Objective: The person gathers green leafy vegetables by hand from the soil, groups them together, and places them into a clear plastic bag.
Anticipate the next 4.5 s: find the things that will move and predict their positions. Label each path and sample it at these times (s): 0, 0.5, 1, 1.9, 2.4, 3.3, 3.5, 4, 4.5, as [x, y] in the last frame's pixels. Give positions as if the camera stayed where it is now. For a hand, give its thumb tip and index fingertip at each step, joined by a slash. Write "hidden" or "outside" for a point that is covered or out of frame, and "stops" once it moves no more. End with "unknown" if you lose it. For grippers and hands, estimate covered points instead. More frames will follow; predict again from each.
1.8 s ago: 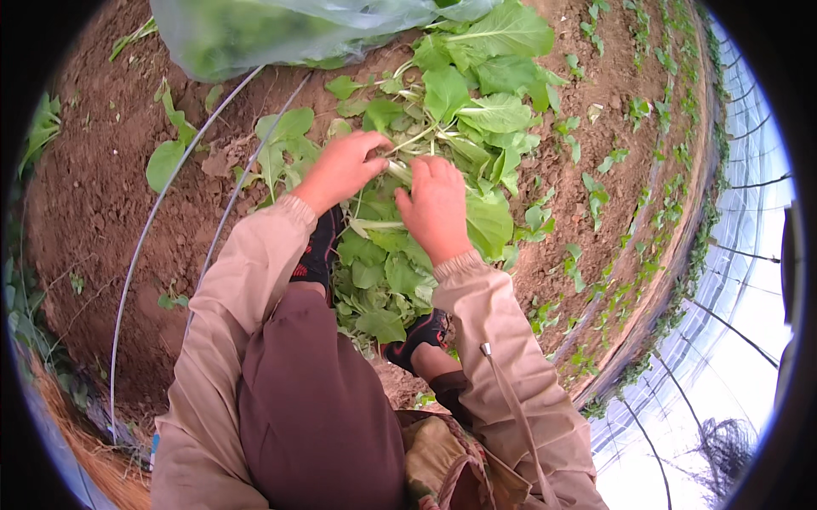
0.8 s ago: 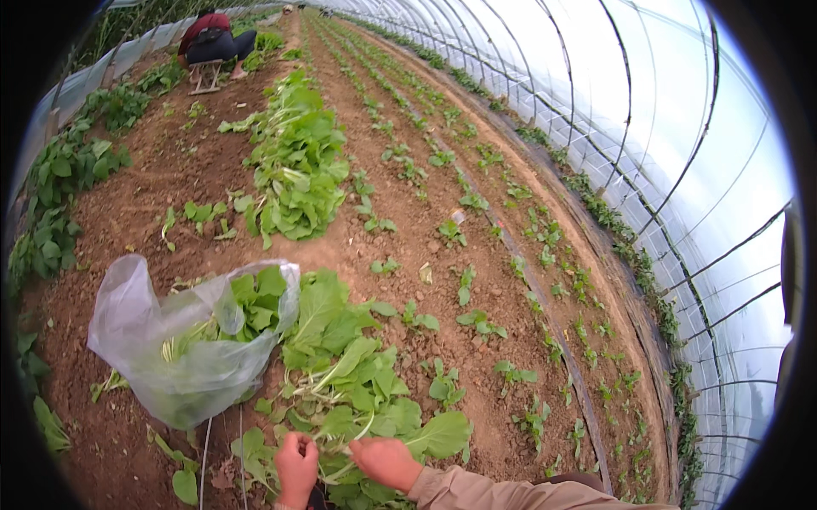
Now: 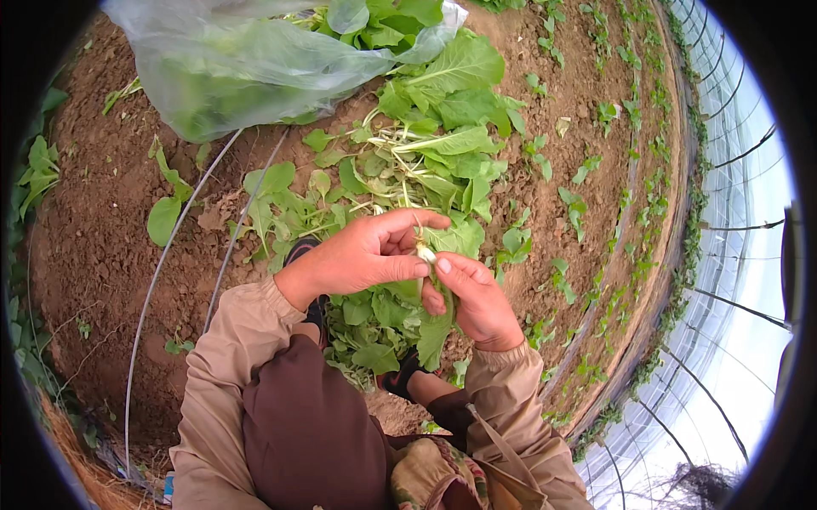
bunch of leafy greens: [434, 296] [438, 300] [439, 298] [407, 299] [436, 293] [463, 287] [463, 289] [505, 335] [576, 436]
large leafy green plant: [440, 74] [440, 74] [440, 74] [440, 74] [440, 74] [443, 74] [462, 95] [477, 113] [443, 94]
left hand: [424, 260]/[438, 241] [331, 168]/[331, 167] [335, 266]/[340, 254] [317, 194]/[323, 184] [370, 151]/[371, 134] [383, 101]/[384, 92] [396, 119]/[405, 111] [419, 133]/[414, 121] [351, 114]/[355, 110]
right hand: [441, 258]/[415, 271] [459, 266]/[438, 287] [417, 296]/[429, 284] [400, 272]/[416, 260] [434, 279]/[430, 253] [460, 279]/[460, 262] [462, 280]/[460, 265] [509, 334]/[512, 315] [587, 436]/[594, 427]

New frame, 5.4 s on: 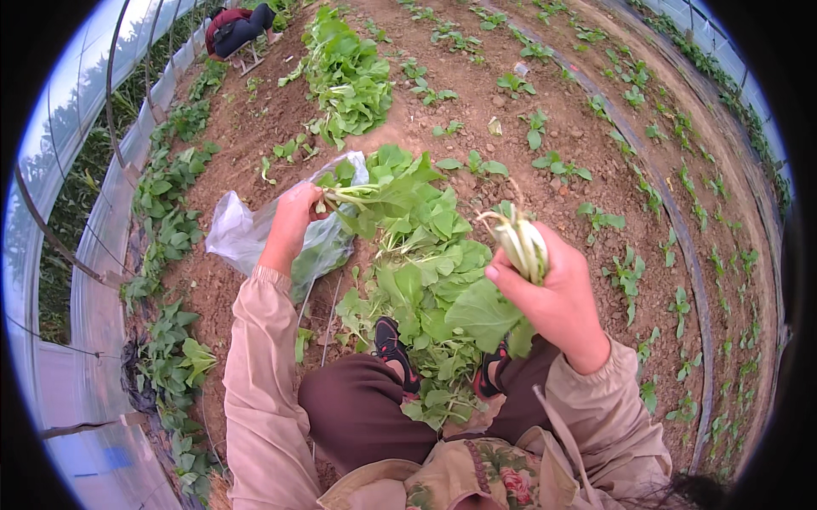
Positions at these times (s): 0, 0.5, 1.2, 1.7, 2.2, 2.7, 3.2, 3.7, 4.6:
bunch of leafy greens: [508, 280] [473, 303] [486, 279] [458, 303] [452, 308] [466, 321] [473, 309] [458, 307] [499, 269]
large leafy green plant: [380, 195] [457, 296] hidden hidden hidden hidden hidden hidden hidden
left hand: [315, 186]/[328, 193] [402, 276]/[398, 277] [366, 216]/[379, 236] [426, 253]/[425, 249] [423, 241]/[418, 246] [383, 227]/[396, 227] [325, 242]/[323, 239] [428, 295]/[407, 251] [312, 237]/[326, 234]
right hand: [492, 270]/[508, 254] [443, 301]/[446, 266] [465, 257]/[456, 230] [459, 255]/[439, 240] [443, 257]/[427, 225] [477, 292]/[436, 250] [491, 289]/[449, 237] [439, 291]/[432, 255] [477, 232]/[472, 213]

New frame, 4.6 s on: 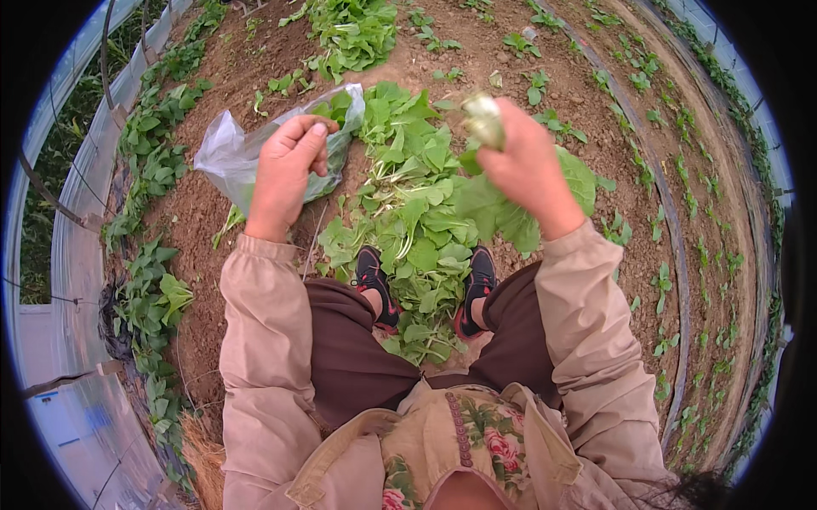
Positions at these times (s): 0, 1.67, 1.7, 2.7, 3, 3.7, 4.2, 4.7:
bunch of leafy greens: [504, 178] [517, 188] [518, 188] [449, 231] [455, 239] [429, 193] [439, 217] [439, 227]
left hand: [319, 127]/[333, 129] [390, 176]/[385, 169] [389, 172]/[384, 164] [389, 193]/[389, 185] [407, 180]/[403, 178] [403, 184]/[409, 188] [382, 206]/[386, 202] [392, 185]/[396, 177]
right hand: [486, 140]/[482, 121] [510, 194]/[519, 170] [511, 194]/[519, 170] [442, 228]/[440, 203] [447, 240]/[448, 228] [427, 198]/[418, 181] [423, 215]/[432, 191] [436, 230]/[434, 215]

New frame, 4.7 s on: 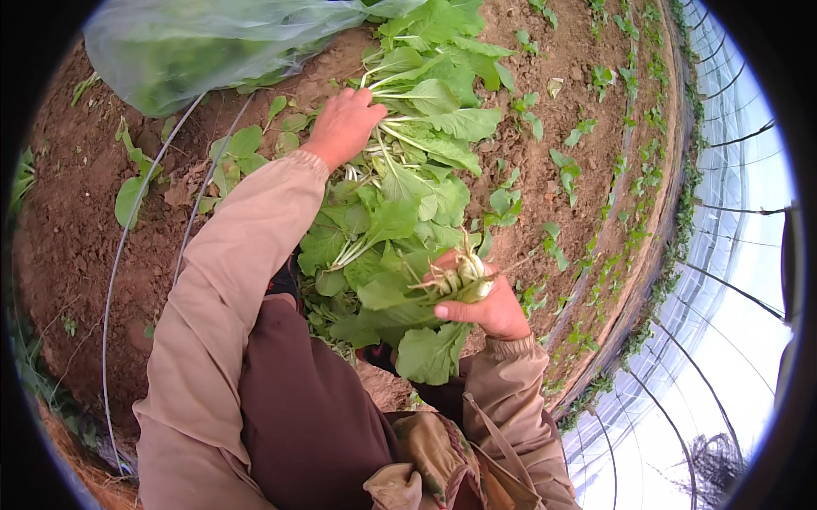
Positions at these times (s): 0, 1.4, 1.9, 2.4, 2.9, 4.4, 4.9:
bunch of leafy greens: [437, 303] [449, 295] [461, 286] [493, 289] [487, 270] [471, 279] [443, 268]
left hand: [364, 123]/[376, 115] [371, 164]/[377, 143] [320, 127]/[322, 109] [363, 97]/[352, 82] [421, 162]/[424, 146] [380, 125]/[373, 124] [428, 164]/[422, 153]
right hand: [433, 312]/[431, 268] [487, 256]/[463, 230] [447, 274]/[460, 233] [480, 272]/[495, 248] [483, 262]/[481, 217] [461, 279]/[452, 224] [429, 263]/[435, 217]

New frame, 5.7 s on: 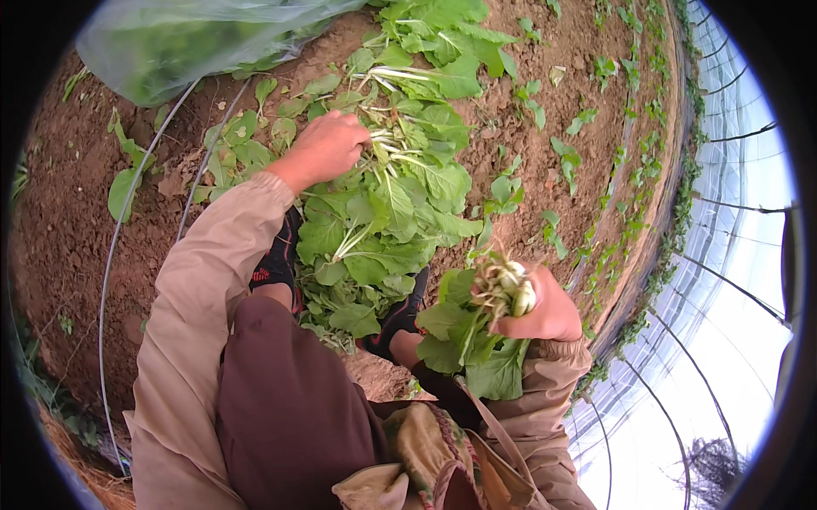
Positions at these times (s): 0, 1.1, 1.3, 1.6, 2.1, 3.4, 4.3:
bunch of leafy greens: [488, 316] [467, 321] [467, 321] [464, 322] [459, 321] [459, 329] [439, 299]
white-stemmed leafy green plant: hidden hidden hidden hidden hidden [435, 67] [473, 222]
left hand: [353, 144]/[359, 145] [360, 155]/[364, 142] [377, 155]/[379, 149] [365, 126]/[368, 125] [393, 122]/[393, 119] [356, 45]/[350, 31] [368, 227]/[415, 196]
right hand: [492, 327]/[483, 288] [462, 334]/[457, 295] [461, 336]/[458, 300] [455, 334]/[455, 300] [452, 333]/[452, 303] [451, 342]/[451, 303] [442, 281]/[442, 253]

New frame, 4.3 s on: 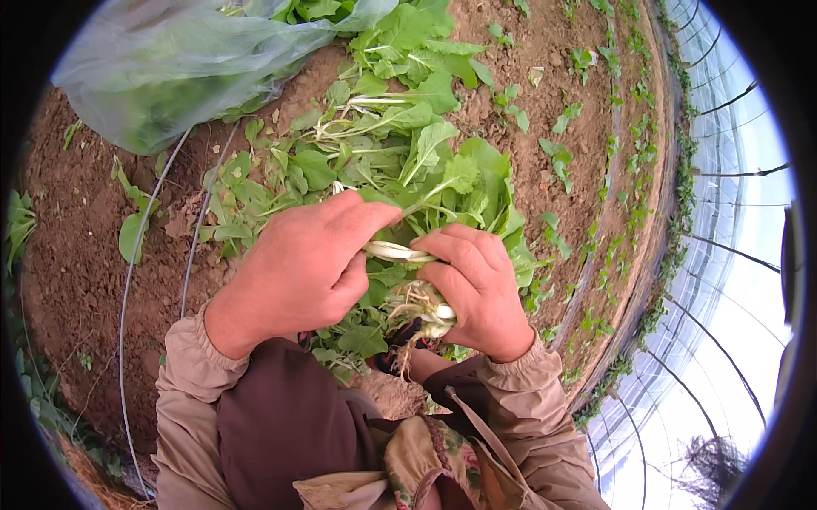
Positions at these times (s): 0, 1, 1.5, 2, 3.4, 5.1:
clear plastic bag: [192, 70] [192, 70] [192, 70] [192, 70] [140, 63] [159, 124]
bunch of leafy greens: [431, 312] [444, 319] [448, 303] [421, 266] [162, 96] hidden
left hand: [354, 252]/[393, 219] [405, 232]/[400, 213] [278, 205]/[272, 186] [177, 104]/[128, 83] unknown
right hand: [433, 295]/[428, 269] [439, 338]/[433, 298] [524, 333]/[522, 274] [525, 259]/[484, 169] [186, 56]/[210, 27] [418, 272]/[422, 249]

